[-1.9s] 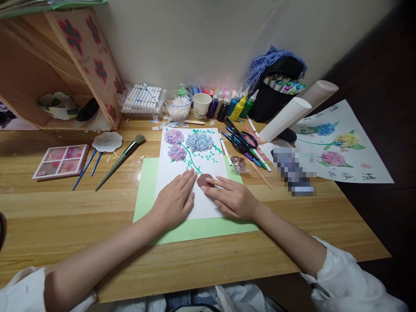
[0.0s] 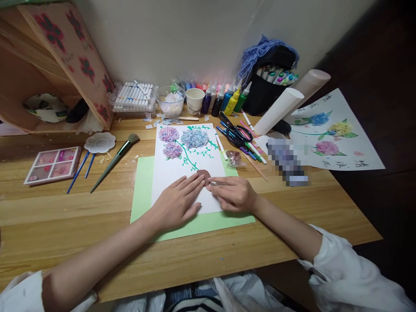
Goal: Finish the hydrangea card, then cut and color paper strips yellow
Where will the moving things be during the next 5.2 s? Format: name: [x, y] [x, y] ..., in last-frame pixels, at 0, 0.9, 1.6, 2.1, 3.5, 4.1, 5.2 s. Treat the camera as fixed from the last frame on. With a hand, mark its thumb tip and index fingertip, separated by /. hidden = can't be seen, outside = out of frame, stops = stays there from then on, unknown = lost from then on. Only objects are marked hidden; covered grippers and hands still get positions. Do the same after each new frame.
left hand: [201, 205]/[209, 182] [207, 208]/[214, 181] [204, 200]/[207, 176] [192, 190]/[194, 166] stops
right hand: [220, 195]/[207, 193] [225, 167]/[217, 172] [221, 182]/[206, 171] [218, 192]/[201, 182] [216, 196]/[200, 189] [210, 198]/[196, 182] [207, 208]/[195, 189]

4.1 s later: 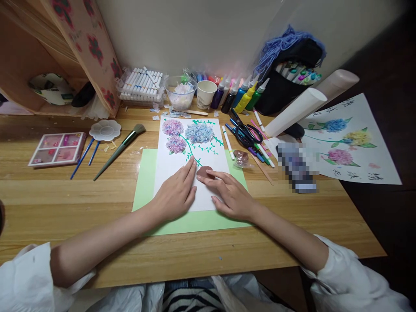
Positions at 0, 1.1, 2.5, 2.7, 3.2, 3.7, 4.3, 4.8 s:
small clear bag of brown clay: [241, 159] [241, 159] [241, 159] [241, 159] [241, 159] [241, 159] [245, 153] [251, 156]
left hand: [196, 187]/[200, 163] [196, 187]/[198, 163] [201, 199]/[215, 182] [201, 200]/[215, 181] [205, 209]/[214, 179] [217, 219]/[225, 180] [240, 160]/[251, 152] [266, 154]/[254, 156]
right hand: [214, 197]/[200, 179] [210, 207]/[200, 187] [223, 187]/[212, 175] [220, 188]/[210, 176] [236, 176]/[224, 170] [237, 171]/[227, 171] [259, 156]/[256, 157] [280, 144]/[274, 150]

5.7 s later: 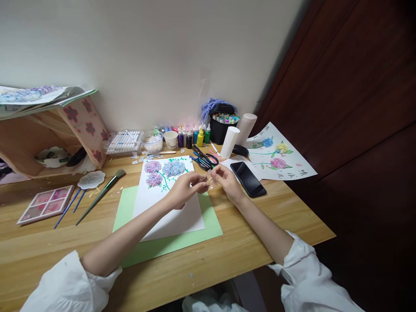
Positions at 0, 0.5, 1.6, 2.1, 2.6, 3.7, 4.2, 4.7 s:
white hydrangea card with brown clay pot: [168, 195] [168, 195] [168, 195] [168, 195] [168, 195] [164, 206] stops
small clear bag of brown clay: [206, 184] [200, 186] [198, 193] [202, 151] hidden hidden hidden hidden
left hand: [206, 183]/[205, 185] [205, 174]/[204, 182] [203, 179]/[200, 184] [171, 163]/[177, 165] [137, 189]/[138, 187] [132, 199]/[136, 201] stops
right hand: [210, 172]/[214, 176] [205, 177]/[209, 176] [204, 182]/[210, 193] [204, 148]/[209, 156] [195, 164]/[198, 169] [168, 223]/[160, 219] [170, 220]/[163, 219] [172, 217]/[164, 213]

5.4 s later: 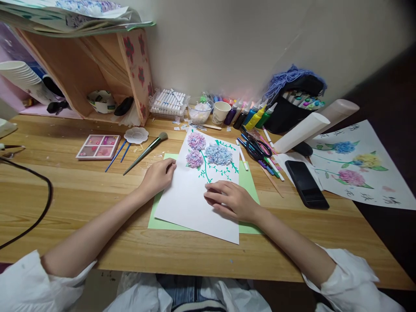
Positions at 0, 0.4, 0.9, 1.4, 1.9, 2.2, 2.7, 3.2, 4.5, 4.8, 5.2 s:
white hydrangea card with brown clay pot: [203, 179] [203, 180] [203, 179] [203, 179] [203, 179] [202, 181] [203, 179] [202, 177] [197, 163] [185, 103] outside
left hand: [175, 166]/[178, 166] [176, 166]/[178, 167] [176, 165]/[178, 166] [176, 165]/[178, 165] [175, 165]/[178, 165] [175, 165]/[178, 165] [175, 165]/[177, 164] [175, 164]/[176, 164] [159, 150]/[165, 151] [103, 125]/[122, 133] [29, 95]/[66, 116]
right hand: [214, 205]/[206, 197] [214, 204]/[205, 196] [214, 206]/[204, 198] [217, 207]/[205, 198] [221, 204]/[214, 186] [219, 205]/[213, 197] [220, 208]/[207, 194] [222, 216]/[208, 196] [234, 165]/[223, 160] [226, 83]/[213, 86] outside

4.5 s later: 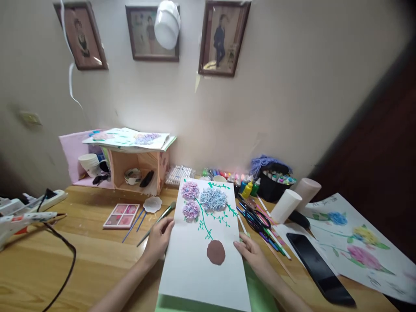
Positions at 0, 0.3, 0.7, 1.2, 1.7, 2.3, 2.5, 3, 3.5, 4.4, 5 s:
white hydrangea card with brown clay pot: [205, 236] [196, 188] [154, 138] [142, 145] stops
white tissue roll: [285, 206] [285, 206] [285, 206] [285, 206] [285, 206] [285, 206] [285, 206] [285, 206] [285, 206] [285, 206] [238, 202]
left hand: [177, 222]/[180, 223] [148, 206]/[154, 210] [116, 189]/[125, 197] [116, 209]/[122, 214] [127, 211]/[134, 217] [203, 185]/[203, 186] [213, 181]/[212, 181] [252, 257]/[259, 237] outside [303, 253]/[313, 248] [239, 224]/[237, 221]
right hand: [236, 240]/[227, 234] [220, 187]/[213, 182] [171, 144]/[167, 146] [154, 146]/[150, 151] [159, 171]/[158, 179] [108, 289]/[111, 281] unknown

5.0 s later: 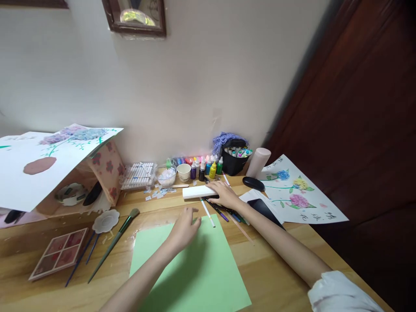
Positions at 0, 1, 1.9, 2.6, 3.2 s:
white tissue roll: [200, 192] [174, 218] [204, 221] [238, 213] [245, 176]
white tissue sheet: hidden hidden hidden [205, 213] [172, 246]
left hand: [200, 217]/[200, 212] [182, 207]/[185, 208] unknown
right hand: [211, 198]/[206, 185] [199, 229]/[189, 221] [214, 218]/[202, 217] [236, 197]/[235, 198] [239, 173]/[250, 168]

